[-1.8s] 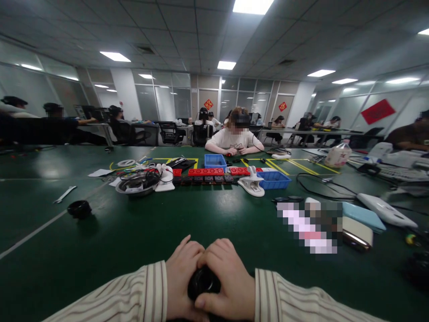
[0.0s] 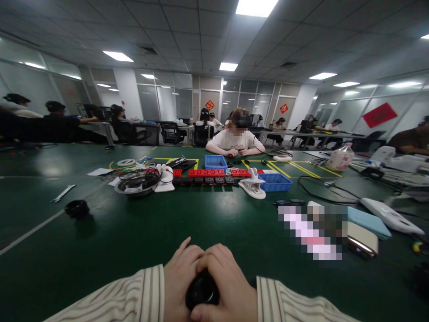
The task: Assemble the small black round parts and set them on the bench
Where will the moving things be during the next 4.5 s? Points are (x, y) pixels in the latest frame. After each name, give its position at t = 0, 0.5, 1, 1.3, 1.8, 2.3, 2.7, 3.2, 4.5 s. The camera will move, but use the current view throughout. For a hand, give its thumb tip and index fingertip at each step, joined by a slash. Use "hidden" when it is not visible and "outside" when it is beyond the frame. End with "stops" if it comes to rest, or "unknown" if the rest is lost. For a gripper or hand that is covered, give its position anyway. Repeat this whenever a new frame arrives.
black round barrel part: (201, 293) (201, 290) (201, 287) (199, 290) (200, 292) (198, 291) (199, 288) (197, 290) (202, 284)
black round ring cap: (203, 291) (203, 288) (202, 286) (202, 288) (201, 289) (203, 292) (202, 284) (202, 290) (205, 282)
left hand: outside/(212, 272) outside/(208, 289) outside/(213, 262) (207, 319)/(209, 277) (207, 319)/(211, 266) (202, 318)/(208, 279) (207, 320)/(213, 267) (202, 321)/(210, 283) (210, 318)/(209, 265)
right hand: outside/(197, 278) (195, 311)/(187, 312) (188, 317)/(195, 271) (190, 307)/(193, 284) outside/(187, 278) (199, 305)/(189, 290) (194, 303)/(190, 274) (206, 299)/(191, 290) (189, 306)/(201, 271)

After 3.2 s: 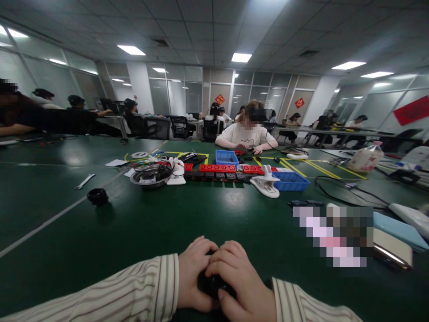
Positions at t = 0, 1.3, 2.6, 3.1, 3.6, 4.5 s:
black round barrel part: (210, 284) (215, 279) hidden (212, 284) (214, 292) (216, 282)
black round ring cap: (218, 285) (221, 278) hidden (218, 283) (223, 297) (222, 281)
left hand: (216, 314)/(223, 278) (224, 313)/(222, 261) (218, 310)/(223, 273) (220, 309)/(224, 271) (221, 314)/(228, 258) (222, 318)/(223, 261)
right hand: (222, 295)/(206, 284) (207, 301)/(216, 266) (222, 310)/(203, 298) (208, 294)/(208, 280) (210, 317)/(203, 283) (210, 304)/(210, 269)

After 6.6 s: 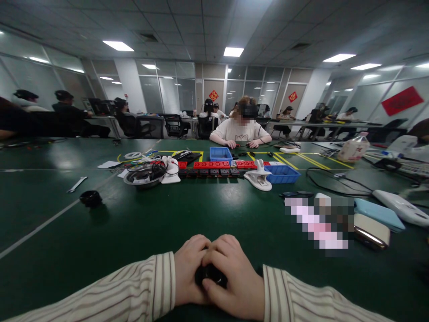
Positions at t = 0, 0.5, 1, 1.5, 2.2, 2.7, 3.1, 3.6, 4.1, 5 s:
black round barrel part: (208, 276) (208, 275) (208, 274) hidden hidden (209, 276) (204, 281) (209, 278) (201, 254) (106, 207)
black round ring cap: (213, 274) (213, 273) (214, 272) hidden hidden (213, 273) (214, 284) (214, 276) (220, 249) (216, 248)
left hand: (213, 297)/(216, 268) (218, 310)/(224, 261) (211, 298)/(218, 265) (214, 307)/(225, 263) (211, 300)/(216, 273) (217, 309)/(218, 262) (208, 302)/(215, 274) (218, 307)/(219, 258) (204, 269)/(208, 248) (120, 207)/(104, 205)
right hand: (207, 280)/(204, 272) (211, 299)/(197, 287) (204, 279)/(205, 270) (209, 297)/(195, 286) (217, 296)/(209, 301) (199, 292)/(205, 268) (217, 296)/(202, 290) (202, 306)/(199, 267) (215, 254)/(210, 237) (210, 252)/(210, 243)

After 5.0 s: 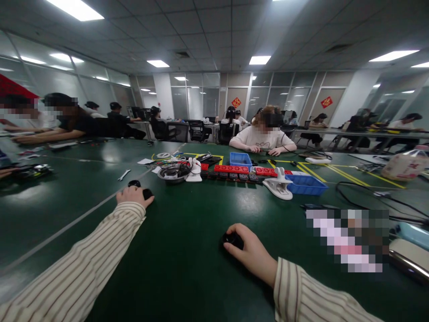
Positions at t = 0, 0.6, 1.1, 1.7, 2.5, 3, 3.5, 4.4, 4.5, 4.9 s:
black round ring cap: (233, 241) (232, 241) (231, 239) (159, 203) (148, 190) (141, 182) (143, 183) (147, 185) stops
left hand: (155, 196)/(144, 193) (149, 190)/(148, 182) (227, 257)/(228, 222) (164, 205)/(160, 199) unknown
right hand: (227, 244)/(227, 236) (227, 245)/(226, 235) (227, 244)/(224, 224) (230, 236)/(229, 223) (229, 239)/(227, 230) (229, 239)/(227, 228) (229, 241)/(226, 229) (229, 242)/(226, 234) (229, 242)/(227, 234) outside

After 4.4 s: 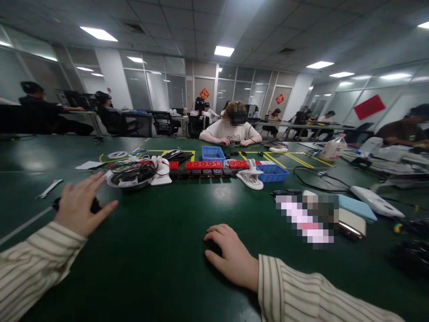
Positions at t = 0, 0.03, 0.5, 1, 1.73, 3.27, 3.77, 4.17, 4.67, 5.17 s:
black round lens-like part: hidden hidden hidden hidden (221, 290) (200, 273) stops
black round knobbed part: hidden hidden hidden hidden outside hidden hidden outside (72, 309) (88, 284)
left hand: (117, 203)/(112, 179) (130, 212)/(126, 186) (186, 291)/(196, 242) (186, 289)/(196, 243) outside/(198, 250) (183, 275)/(189, 243) unknown
right hand: (208, 253)/(204, 243) (208, 252)/(204, 243) (393, 202)/(419, 189) unknown

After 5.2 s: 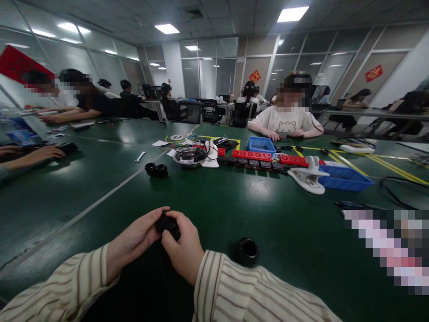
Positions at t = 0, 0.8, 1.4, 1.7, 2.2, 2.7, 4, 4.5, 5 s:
black round lens-like part: (247, 251) (247, 251) (247, 251) (247, 251) (247, 251) (247, 251) (246, 255) (254, 240) (257, 247)
black round knobbed part: (168, 225) (168, 228) (170, 227) (140, 209) (108, 209) (145, 196) (141, 197) stops
left hand: (164, 213)/(168, 209) (163, 217)/(168, 216) (164, 220)/(168, 214) (147, 209)/(147, 200) (118, 210)/(118, 203) (152, 202)/(156, 190) (252, 280)/(246, 245) (258, 261)/(263, 243) (254, 264)/(259, 244)
right hand: (165, 234)/(162, 217) (163, 233)/(161, 224) (166, 233)/(168, 221) (165, 231)/(171, 216) (164, 237)/(164, 223) (165, 244)/(161, 236) (258, 279)/(259, 240) (274, 265)/(257, 266) (256, 250)/(251, 242)

